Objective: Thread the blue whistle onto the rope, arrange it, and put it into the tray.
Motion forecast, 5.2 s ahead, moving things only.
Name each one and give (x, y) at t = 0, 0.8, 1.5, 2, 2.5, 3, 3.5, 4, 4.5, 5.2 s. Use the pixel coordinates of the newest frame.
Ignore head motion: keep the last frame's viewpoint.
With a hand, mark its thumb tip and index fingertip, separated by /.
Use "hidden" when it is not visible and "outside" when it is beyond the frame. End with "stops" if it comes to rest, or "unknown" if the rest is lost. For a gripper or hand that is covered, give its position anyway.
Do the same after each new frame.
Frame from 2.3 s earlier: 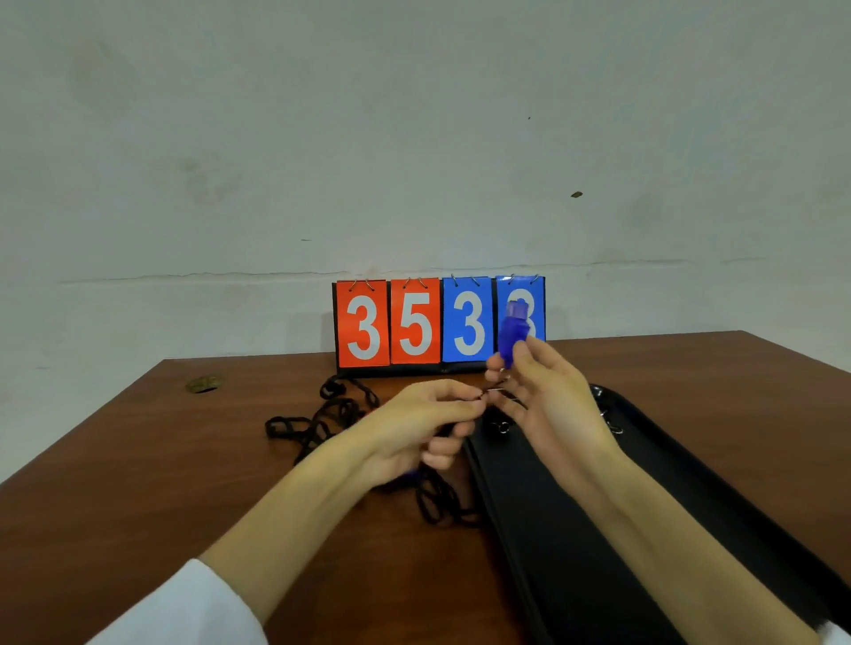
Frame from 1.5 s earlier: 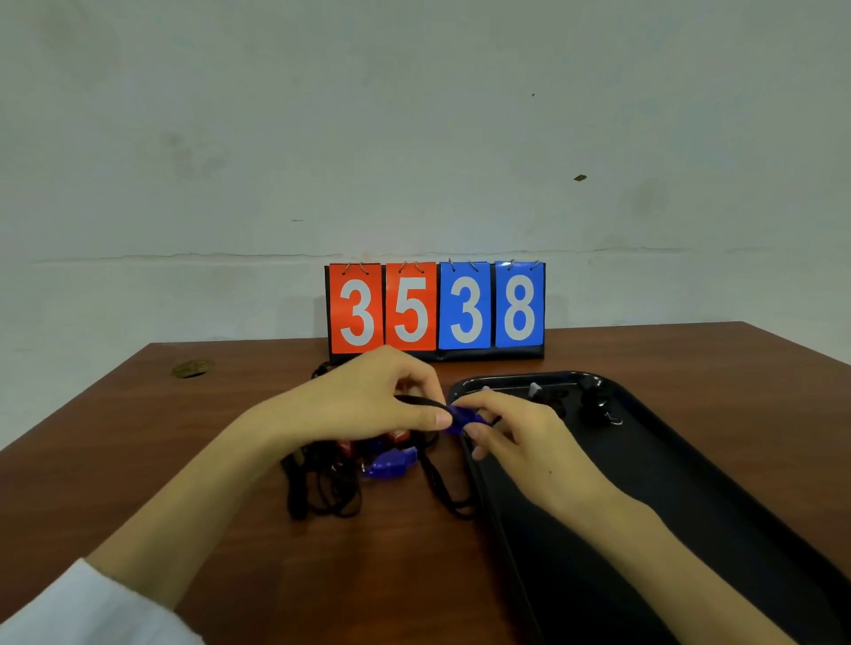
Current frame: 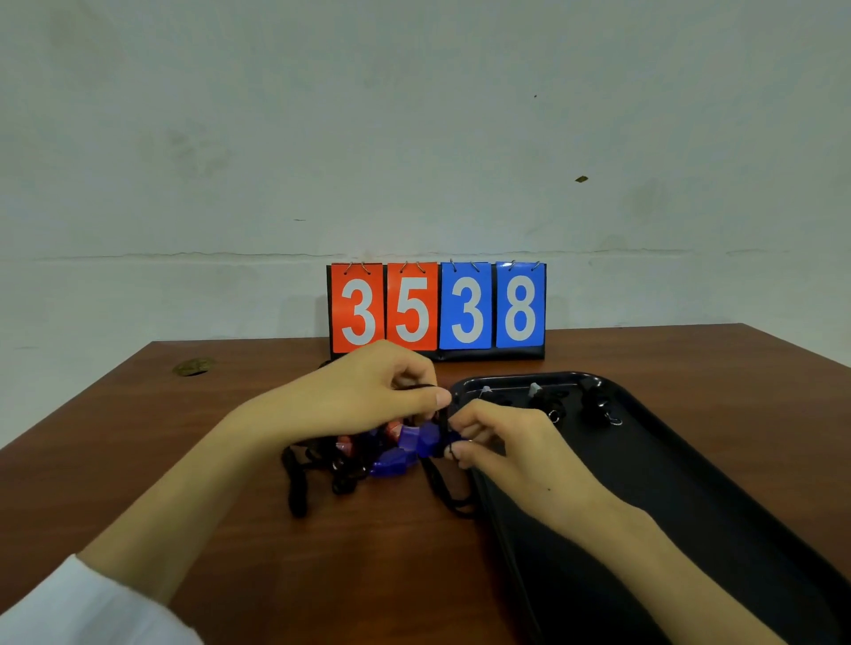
blue whistle with black lanyard: (433, 439) (468, 375) (445, 418) (435, 415) (482, 369) (474, 414) (421, 448) (466, 384) (473, 404) (463, 427)
left hand: (452, 390)/(440, 411) (456, 389)/(462, 414) (455, 382)/(444, 399) (435, 368)/(427, 392) (457, 402)/(446, 444) (474, 415)/(458, 430) (451, 409)/(442, 420) (458, 413)/(468, 427) (462, 398)/(465, 395) (471, 400)/(475, 390)
right hand: (447, 447)/(440, 430) (481, 397)/(480, 377) (462, 431)/(459, 418) (454, 430)/(447, 421) (493, 387)/(494, 376) (473, 424)/(474, 416) (444, 450)/(438, 443) (480, 403)/(479, 392) (479, 412)/(484, 401) (462, 425)/(465, 418)

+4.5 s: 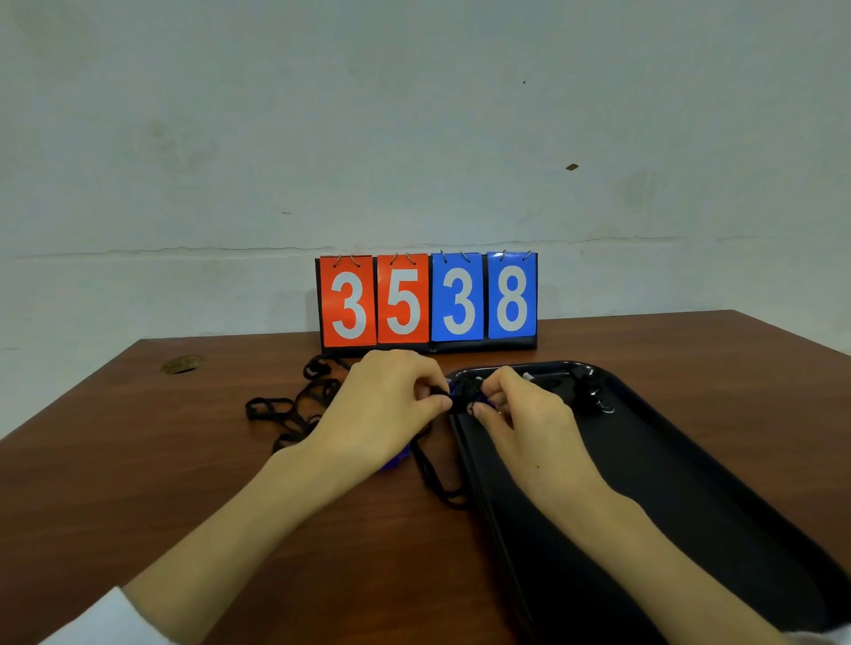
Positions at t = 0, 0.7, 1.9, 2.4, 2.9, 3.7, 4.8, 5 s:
blue whistle with black lanyard: (464, 395) (454, 419) (442, 431) (435, 429) (456, 434) (539, 455) (536, 464) (535, 466)
blue whistle with black lanyard: (396, 459) (396, 459) (396, 459) hidden hidden (389, 461) (448, 364) (486, 339)
left hand: (452, 390)/(456, 387) (461, 391)/(466, 381) (443, 409)/(453, 402) (430, 394)/(432, 407) (453, 399)/(453, 405) (384, 443)/(382, 427) (378, 417)/(373, 387) (330, 383)/(337, 389)
right hand: (470, 403)/(475, 392) (452, 416)/(456, 409) (451, 425)/(448, 416) (448, 427)/(444, 425) (439, 445)/(442, 377) (513, 453)/(529, 425) (470, 342)/(442, 360) (497, 325)/(489, 362)

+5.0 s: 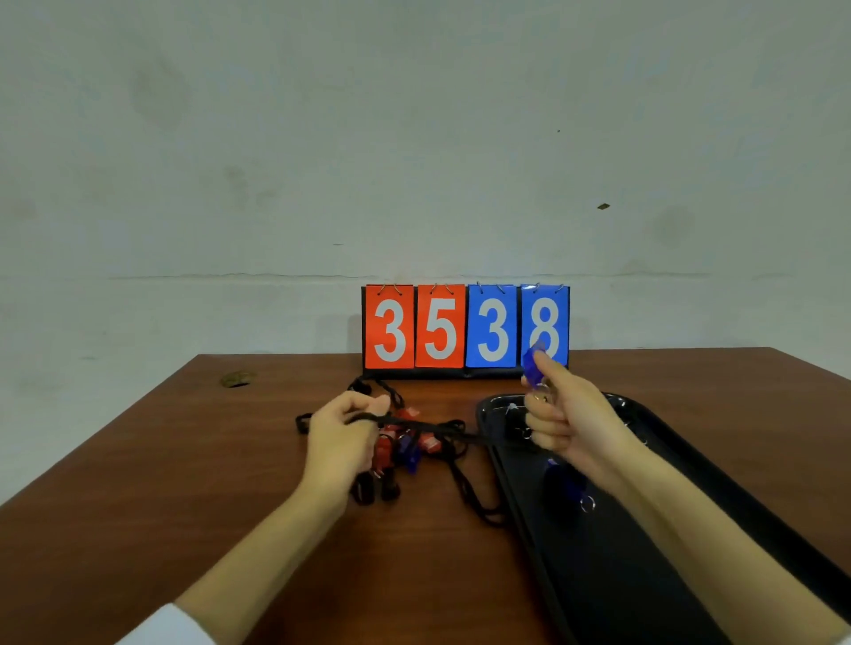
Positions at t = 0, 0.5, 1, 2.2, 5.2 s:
blue whistle with black lanyard: (533, 366) (584, 363) (654, 313) (534, 386) (519, 346)
left hand: (380, 400)/(386, 407) (363, 413)/(358, 427) (641, 476)/(633, 413) (464, 431)/(519, 392) (502, 374)/(533, 415)
right hand: (535, 354)/(528, 387) (572, 362)/(583, 378) (654, 313)/(623, 333) (522, 380)/(500, 394) (518, 332)/(503, 331)

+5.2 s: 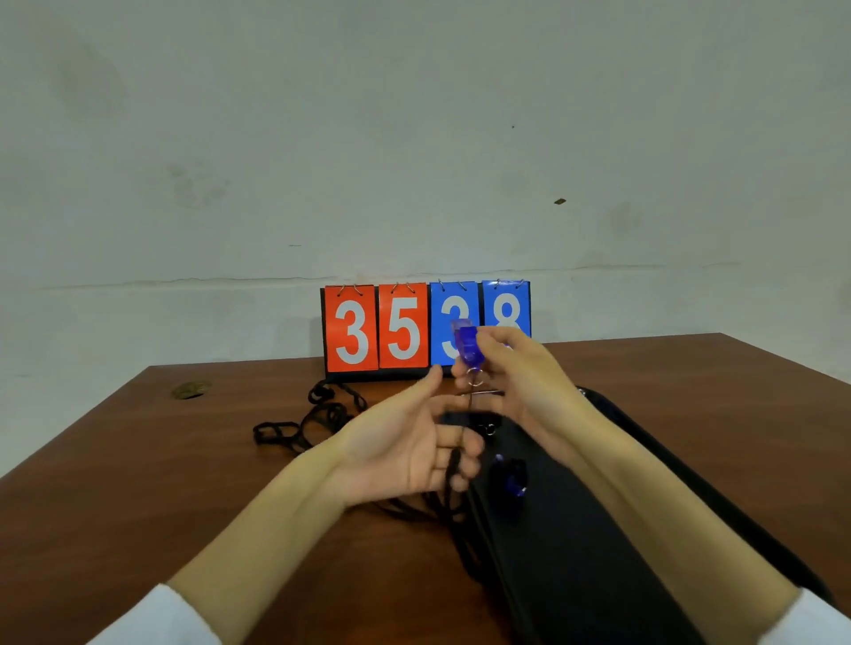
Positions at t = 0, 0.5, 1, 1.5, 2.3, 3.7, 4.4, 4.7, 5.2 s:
blue whistle with black lanyard: (469, 344) (478, 380) (445, 383) (455, 416) (470, 356) (456, 376) (431, 432) (411, 459) (433, 393)
left hand: (456, 373)/(490, 413) (429, 416)/(420, 436) (437, 385)/(437, 420) (456, 413)/(439, 430) (459, 397)/(452, 449) (437, 387)/(436, 420) (439, 391)/(420, 410) (428, 385)/(410, 413) (431, 391)/(413, 436)
right hand: (472, 330)/(459, 330) (475, 390)/(479, 380) (451, 406)/(446, 391) (456, 433)/(455, 411) (475, 378)/(483, 369) (468, 394)/(465, 388) (448, 444)/(445, 424) (432, 468)/(426, 456) (451, 415)/(439, 405)

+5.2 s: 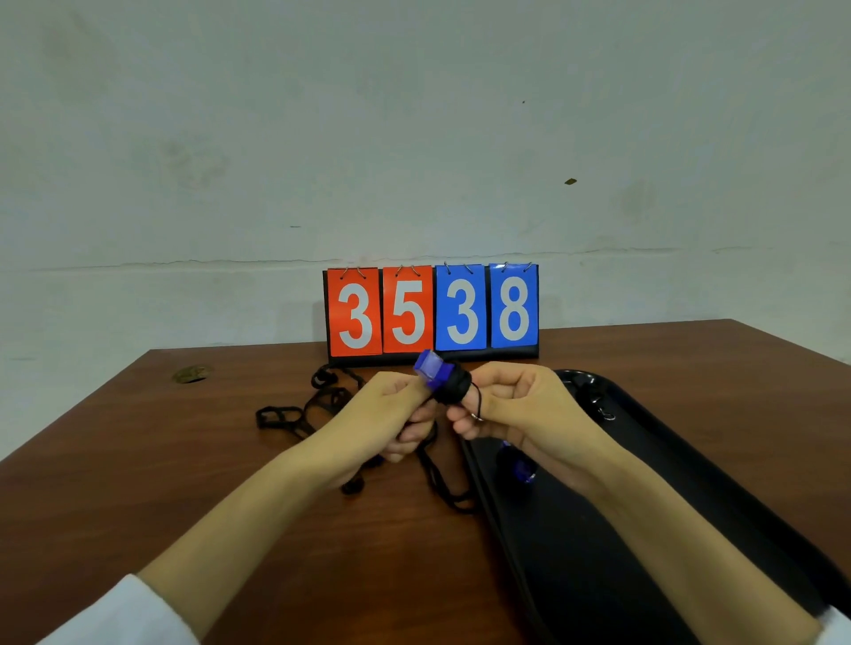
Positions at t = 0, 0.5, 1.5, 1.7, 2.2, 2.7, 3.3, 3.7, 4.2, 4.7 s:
blue whistle with black lanyard: (443, 376) (458, 376) (457, 395) (458, 397) (450, 402) (443, 406) (437, 424) (433, 434) (436, 442) (429, 430)
left hand: (440, 374)/(422, 421) (453, 403)/(443, 439) (448, 391)/(456, 359) (449, 377)/(441, 356) (441, 378)/(452, 369) (451, 384)/(441, 383) (434, 403)/(442, 407) (434, 403)/(440, 404) (435, 419)/(436, 421) (422, 391)/(426, 396)
right hand: (462, 399)/(449, 389) (469, 392)/(475, 377) (458, 413)/(458, 389) (459, 417)/(459, 391) (452, 419)/(450, 393) (454, 420)/(451, 414) (450, 436)/(445, 419) (449, 432)/(444, 429) (445, 440)/(445, 439) (441, 427)/(437, 417)

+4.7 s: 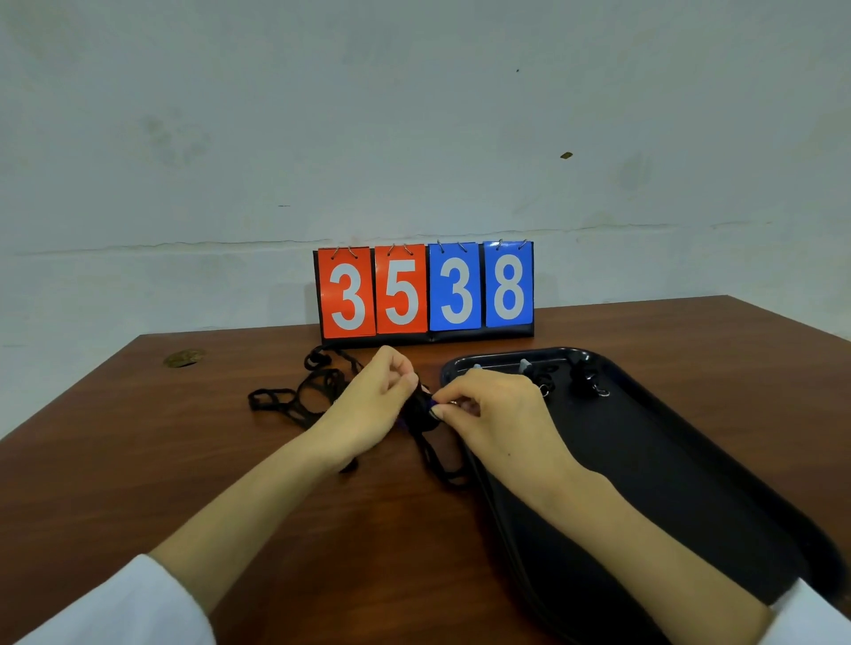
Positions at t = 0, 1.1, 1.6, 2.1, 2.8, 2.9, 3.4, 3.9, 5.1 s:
blue whistle with black lanyard: (422, 408) (537, 409) (388, 422) (386, 412) (504, 353) (498, 363) (531, 375) (493, 333) (441, 357)
left hand: (414, 370)/(418, 375) (491, 415)/(495, 385) (407, 435)/(381, 396) (405, 435)/(386, 388) (251, 423)/(264, 414) (237, 405)/(255, 406) (249, 378)/(253, 395) (272, 381)/(283, 384) (423, 375)/(419, 376)
right hand: (433, 406)/(429, 395) (560, 414)/(557, 381) (400, 427)/(407, 418) (375, 399)/(381, 384) (490, 302)/(472, 331) (477, 315)/(454, 351) (528, 318)/(537, 363) (480, 295)/(470, 327) (451, 373)/(447, 350)

